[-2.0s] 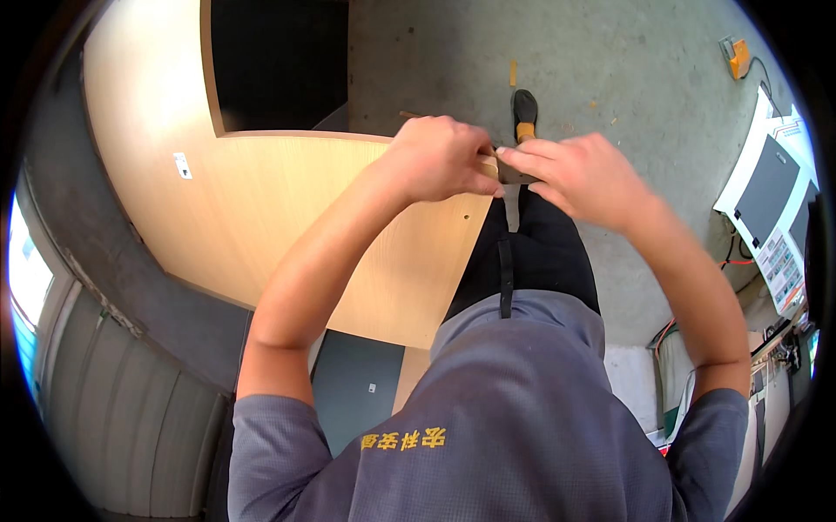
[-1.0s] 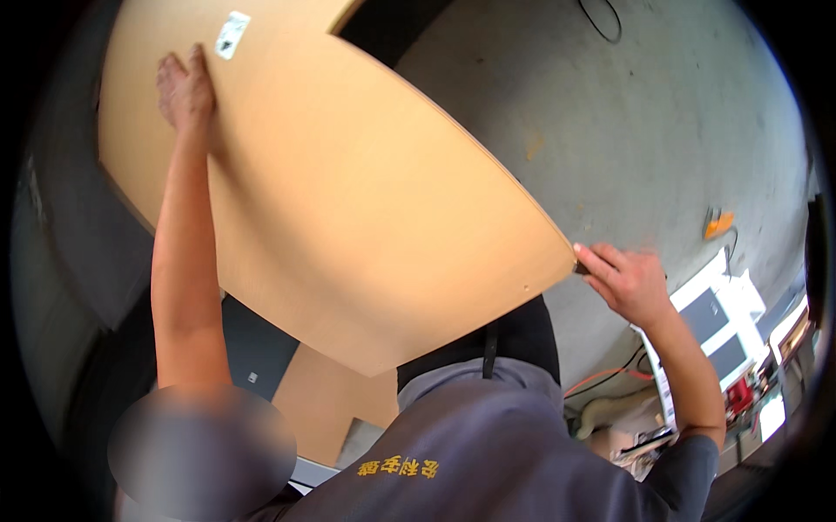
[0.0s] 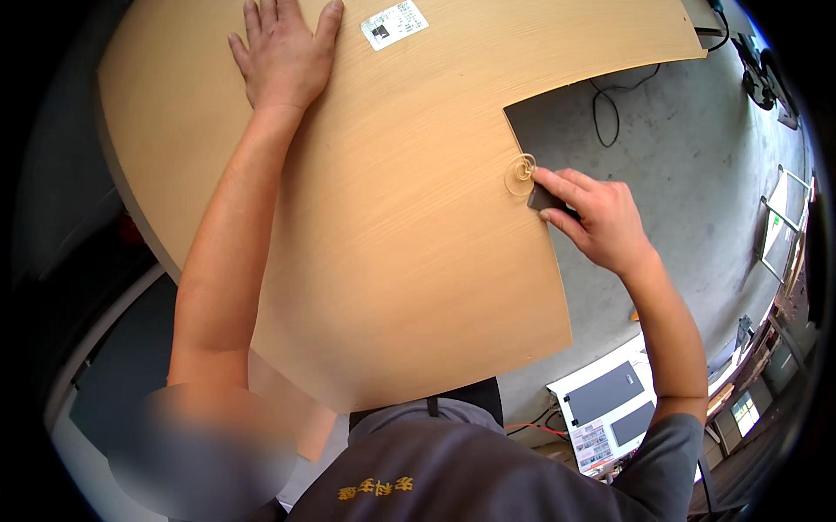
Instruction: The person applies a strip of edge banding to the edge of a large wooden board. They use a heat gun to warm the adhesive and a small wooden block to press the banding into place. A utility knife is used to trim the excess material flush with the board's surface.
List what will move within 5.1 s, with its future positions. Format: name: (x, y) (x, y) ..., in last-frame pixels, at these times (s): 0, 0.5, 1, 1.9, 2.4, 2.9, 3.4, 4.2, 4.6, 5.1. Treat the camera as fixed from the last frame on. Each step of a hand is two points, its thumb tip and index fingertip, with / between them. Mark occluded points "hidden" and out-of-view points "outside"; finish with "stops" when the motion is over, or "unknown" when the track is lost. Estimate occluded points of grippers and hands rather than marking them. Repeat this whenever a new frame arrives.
flat metal trimming blade: (559, 206) (545, 159) (564, 222) (554, 171) (541, 159) (524, 166) (530, 162) (648, 111) (666, 89) (700, 91)
left hand: (330, 8)/outside (358, 14)/outside outside outside outside outside outside outside outside outside
right hand: (549, 214)/(538, 173) (533, 172)/(524, 131) (557, 236)/(560, 188) (556, 186)/(541, 136) (538, 174)/(531, 125) (511, 163)/(538, 128) (520, 148)/(550, 124) (637, 95)/(656, 93) (657, 74)/(673, 74) (690, 68)/(697, 69)

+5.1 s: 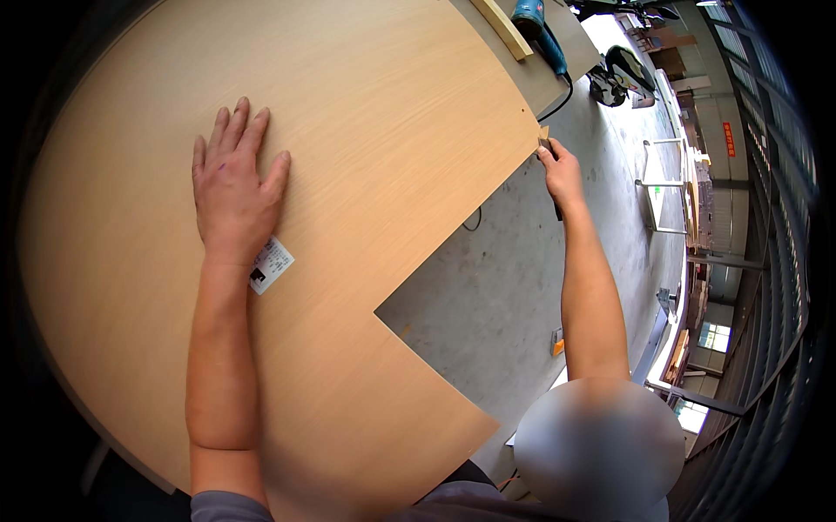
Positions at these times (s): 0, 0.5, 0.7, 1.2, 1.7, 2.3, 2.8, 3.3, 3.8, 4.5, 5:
flat metal trimming blade: (550, 163) (514, 263) (436, 316) (411, 324) (495, 378) (421, 309) (424, 305) (554, 405) (412, 308) (565, 444) (417, 327)
left hand: (274, 153)/(258, 111) (264, 140)/(246, 101) (250, 211)/(217, 167) (239, 242)/(201, 199) (228, 212)/(191, 172) (234, 215)/(200, 172) (231, 204)/(198, 162) (230, 211)/(198, 169) (219, 222)/(185, 179) (268, 253)/(233, 210) (277, 278)/(242, 215)
right hand: (537, 147)/(545, 139) (514, 268)/(497, 227) (437, 328)/(394, 285) (412, 335)/(368, 301) (504, 380)/(463, 384) (438, 325)/(379, 290) (435, 316)/(402, 312) (549, 409)/(522, 399) (429, 321)/(359, 287) (563, 449)/(541, 447) (423, 334)/(376, 304)

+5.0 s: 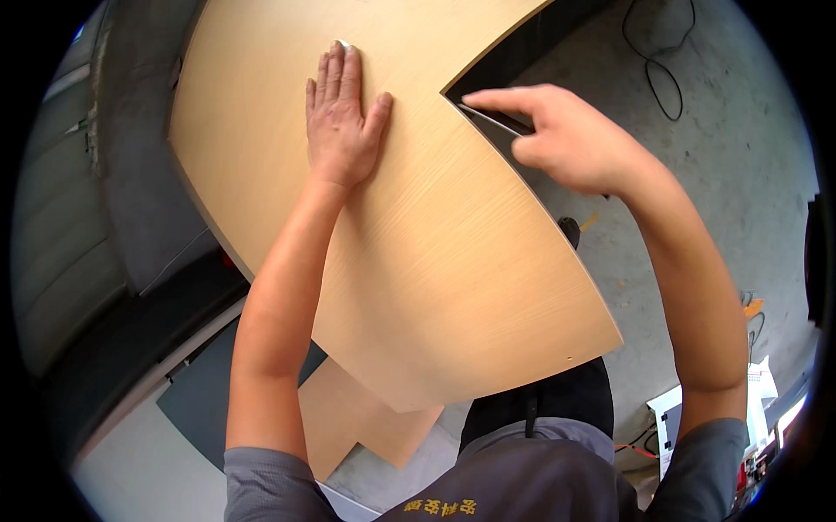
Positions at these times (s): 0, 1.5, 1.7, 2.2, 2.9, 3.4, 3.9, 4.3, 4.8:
flat metal trimming blade: (522, 136) (662, 420) (665, 399) (634, 253) (534, 145) (609, 84) (535, 140) (541, 142) (564, 144)
left hand: (386, 91)/(348, 46) (456, 167)/(455, 118) (583, 408)/(625, 380) (342, 66)/(296, 64) (324, 67)/(288, 72) stops
right hand: (527, 144)/(472, 103) (666, 417)/(657, 392) (666, 407)/(683, 356) (627, 275)/(594, 201) (527, 156)/(488, 136) (574, 83)/(548, 75) (524, 149)/(497, 131) (511, 133)/(497, 129) (565, 159)/(528, 127)

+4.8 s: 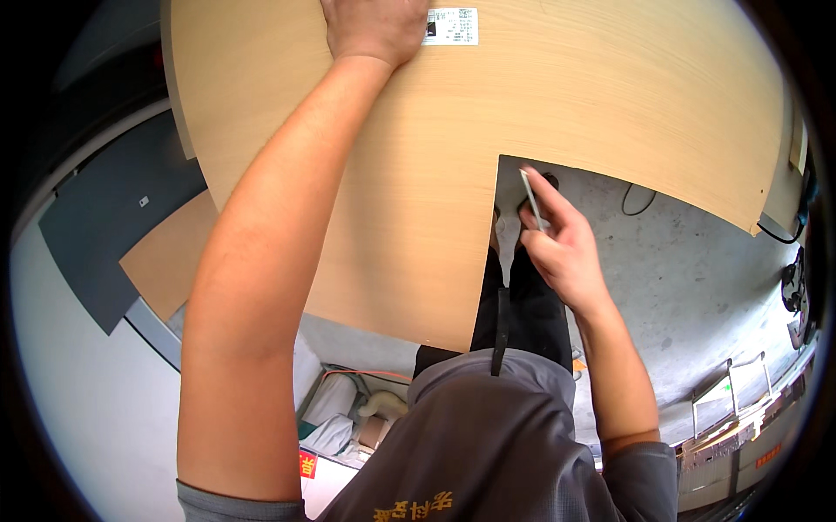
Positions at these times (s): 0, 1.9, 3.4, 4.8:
flat metal trimming blade: (541, 224) (743, 280) (765, 311) (754, 291)
right hand: (532, 240)/(528, 179) (738, 257)/(729, 230) (762, 280)/(763, 282) (758, 256)/(744, 244)

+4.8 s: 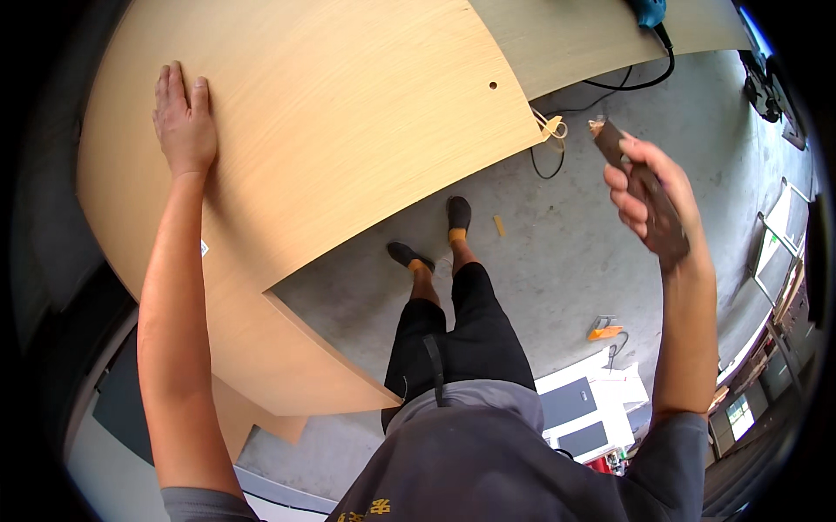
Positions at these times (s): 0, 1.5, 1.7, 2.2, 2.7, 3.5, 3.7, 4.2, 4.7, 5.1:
flat metal trimming blade: (643, 189) (644, 196) (598, 217) (546, 209) (433, 240) (341, 339) (324, 317) (310, 300) (438, 412) (453, 367)
left hand: (198, 79)/(175, 61) (232, 89)/(200, 67) (511, 142)/(498, 71) (287, 238)/(276, 188) (171, 240)/(147, 229) unknown
right hand: (607, 144)/(584, 146) (629, 169)/(611, 148) (610, 190)/(615, 162) (529, 184)/(542, 136) (403, 219)/(424, 167) (331, 337)/(309, 313) (324, 324)/(295, 284) (311, 311)/(285, 276) (438, 409)/(407, 391) (438, 359)/(435, 345)

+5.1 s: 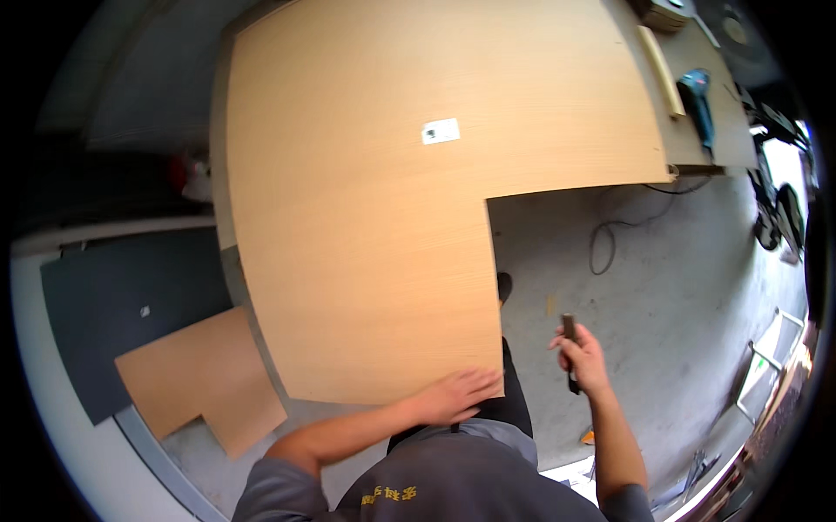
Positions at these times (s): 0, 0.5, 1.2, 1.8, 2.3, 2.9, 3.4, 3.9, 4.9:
large L-shaped wooden board: (428, 133) (426, 129) (78, 289) outside outside (434, 76) (446, 124) (398, 119) (486, 108)
flat metal trimming blade: (571, 352) (514, 336) hidden hidden hidden (724, 99) (651, 193) (638, 274) (484, 394)
left hand: (474, 408)/(494, 384) (376, 372)/(387, 359) unknown
right hand: (561, 344)/(557, 332) (506, 341)/(504, 315) unknown

